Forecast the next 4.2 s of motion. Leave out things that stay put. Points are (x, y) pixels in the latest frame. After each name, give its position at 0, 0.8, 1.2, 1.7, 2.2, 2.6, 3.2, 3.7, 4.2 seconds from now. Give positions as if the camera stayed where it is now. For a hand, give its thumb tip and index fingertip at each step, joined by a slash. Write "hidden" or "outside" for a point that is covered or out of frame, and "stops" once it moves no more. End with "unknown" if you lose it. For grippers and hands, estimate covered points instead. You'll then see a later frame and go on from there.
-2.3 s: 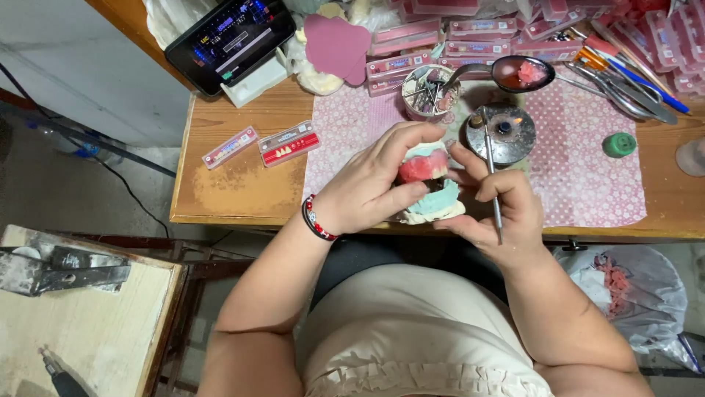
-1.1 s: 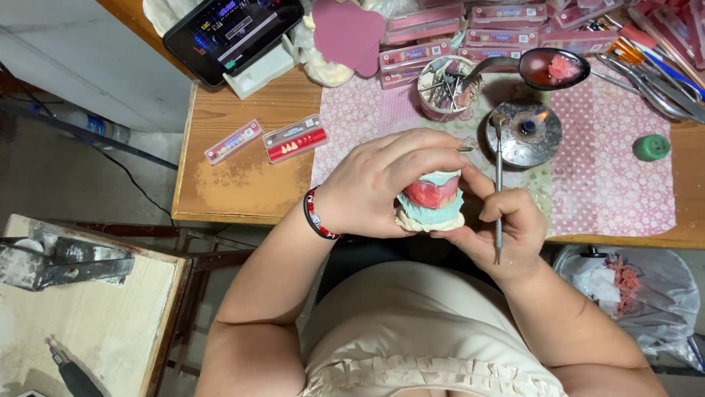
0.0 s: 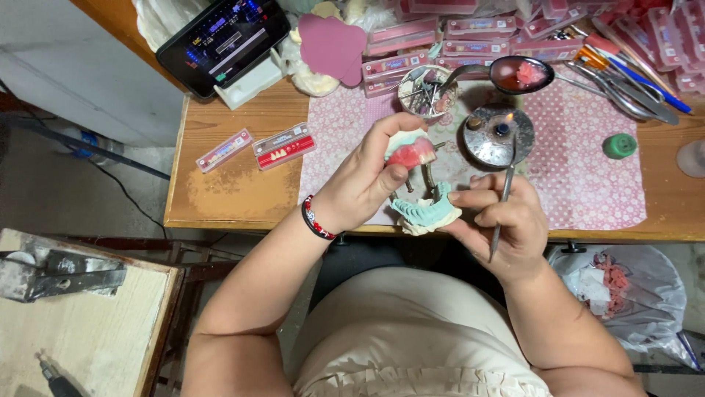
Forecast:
metal wax carving tool: (506, 194) (553, 166) (492, 215) (477, 211) (477, 210) (469, 213) (473, 219) (485, 190) (595, 164)
left hand: (404, 171)/(416, 120) (433, 166)/(436, 123) (431, 156)/(437, 113) (421, 161)/(438, 120) (426, 159)/(437, 119) (420, 163)/(438, 121) (427, 163)/(438, 124) (444, 165)/(440, 125) (433, 162)/(439, 124)
right hand: (443, 225)/(481, 226) (543, 160)/(547, 137) (491, 214)/(476, 202) (474, 207)/(463, 195) (473, 206)/(462, 193) (464, 215)/(449, 197) (462, 205)/(443, 193) (444, 171)/(436, 172) (514, 142)/(486, 147)

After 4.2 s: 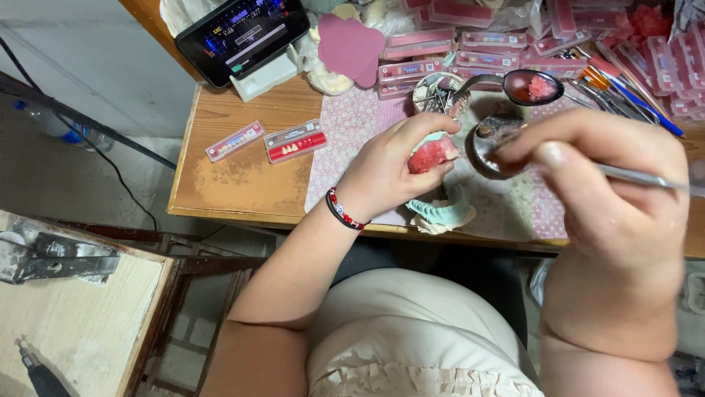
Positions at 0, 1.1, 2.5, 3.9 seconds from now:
metal wax carving tool: (611, 172) (453, 144) (633, 66) (540, 177)
left hand: (444, 167)/(454, 130) (452, 174)/(448, 128) (451, 180)/(442, 115) (437, 174)/(432, 156)
right hand: (536, 147)/(506, 152) (449, 141)/(465, 164) (572, 72)/(622, 60) (495, 179)/(524, 196)

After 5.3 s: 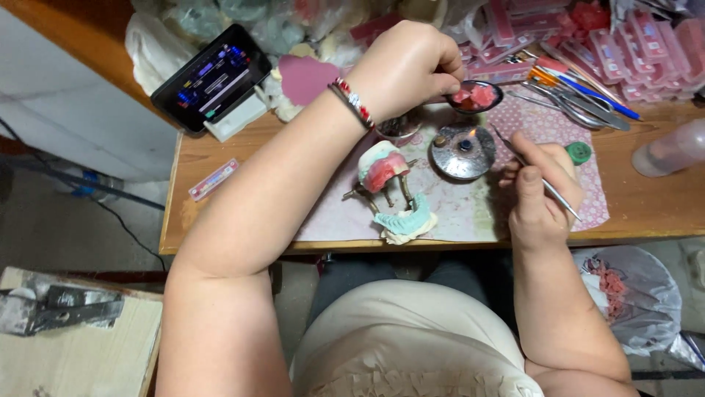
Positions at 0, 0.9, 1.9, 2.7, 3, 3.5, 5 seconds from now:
dental articulator with teal casts and pink wax denture: (393, 192) (393, 192) (422, 196) (420, 199) (420, 200) (419, 200) (410, 200)
metal wax carving tool: (538, 174) (528, 170) (525, 176) (521, 173) (519, 173) (516, 172) (438, 205)
left hand: (458, 84)/(452, 85) (388, 204)/(405, 104) (425, 178)/(430, 142) (417, 200)/(422, 156) (414, 198)/(420, 155) stops
right hand: (528, 168)/(520, 138) (519, 160)/(516, 156) (522, 166)/(513, 162) (523, 167)/(516, 166) (522, 167)/(513, 165) (520, 166)/(511, 165) (447, 217)/(430, 202)

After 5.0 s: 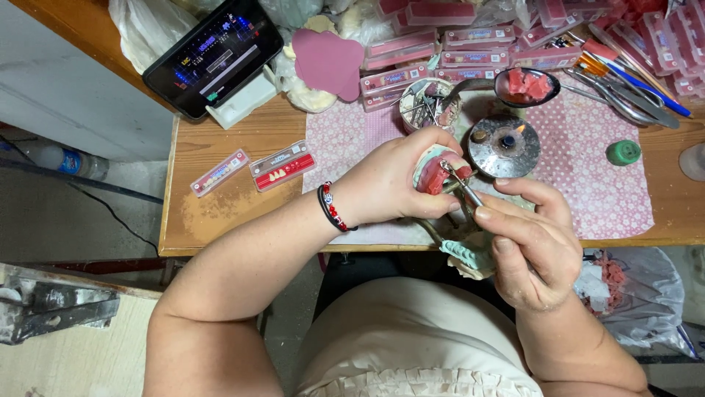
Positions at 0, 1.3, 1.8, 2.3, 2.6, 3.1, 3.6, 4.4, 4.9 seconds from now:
metal wax carving tool: (492, 221) (577, 181) (574, 179) (509, 227) (507, 228) (511, 231) (508, 231) (517, 238) (523, 254)
right hand: (505, 237)/(481, 215) (567, 174)/(558, 165) (568, 173)/(560, 165) (512, 240)/(488, 215) (511, 238)/(488, 216) (513, 234)/(490, 219) (511, 239)/(488, 217) (510, 235)/(490, 212) (502, 235)/(482, 220)

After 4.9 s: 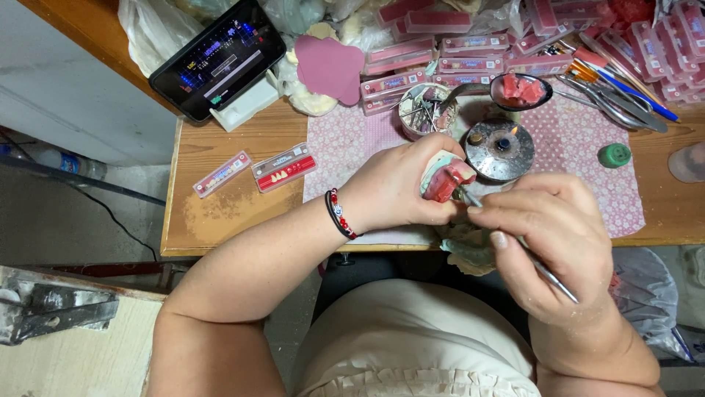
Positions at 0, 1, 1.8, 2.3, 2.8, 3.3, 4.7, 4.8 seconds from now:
dental articulator with teal casts and pink wax denture: (456, 210) (434, 196) (415, 186) (413, 189) (413, 189) (413, 189) hidden hidden
metal wax carving tool: (515, 243) (609, 143) (587, 169) (557, 178) (557, 178) (557, 178) hidden hidden
left hand: (448, 209)/(456, 156) (427, 186)/(439, 138) (414, 199)/(434, 135) (243, 163)/(255, 154) (280, 175)/(266, 188) (283, 170)/(283, 174) outside outside
right hand: (497, 229)/(477, 217) (593, 137)/(593, 124) (576, 172)/(572, 163) (541, 256)/(535, 227) (283, 246)/(305, 219) (275, 244)/(292, 200) outside outside

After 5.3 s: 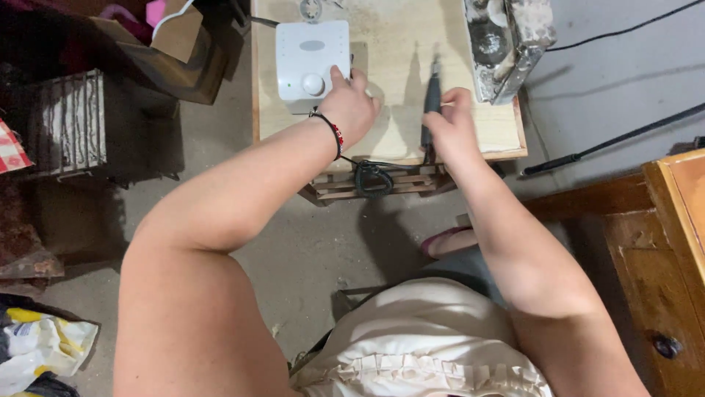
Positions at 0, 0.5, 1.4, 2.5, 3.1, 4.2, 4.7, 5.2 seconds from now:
dark rotary handpiece with pink bur: (432, 101) (531, 149) (495, 165) (502, 212) (500, 213) (501, 213) (499, 216) (511, 217)
small artificial tooth: hidden hidden (403, 157) (498, 204) (495, 202) (496, 210) (495, 212) (495, 206)
left hand: (350, 120)/(373, 96) (381, 141)/(371, 137) (408, 161)/(402, 155) (501, 201)/(497, 201) (496, 201)/(491, 207) (500, 207)/(494, 212) (496, 207)/(493, 211) (494, 204)/(495, 199)
right hand: (426, 115)/(445, 102) (504, 153)/(527, 135) (482, 173)/(480, 160) (487, 210)/(498, 222) (488, 204)/(495, 222) (484, 217)/(500, 215) (484, 218)/(492, 219) (493, 212)/(498, 218)

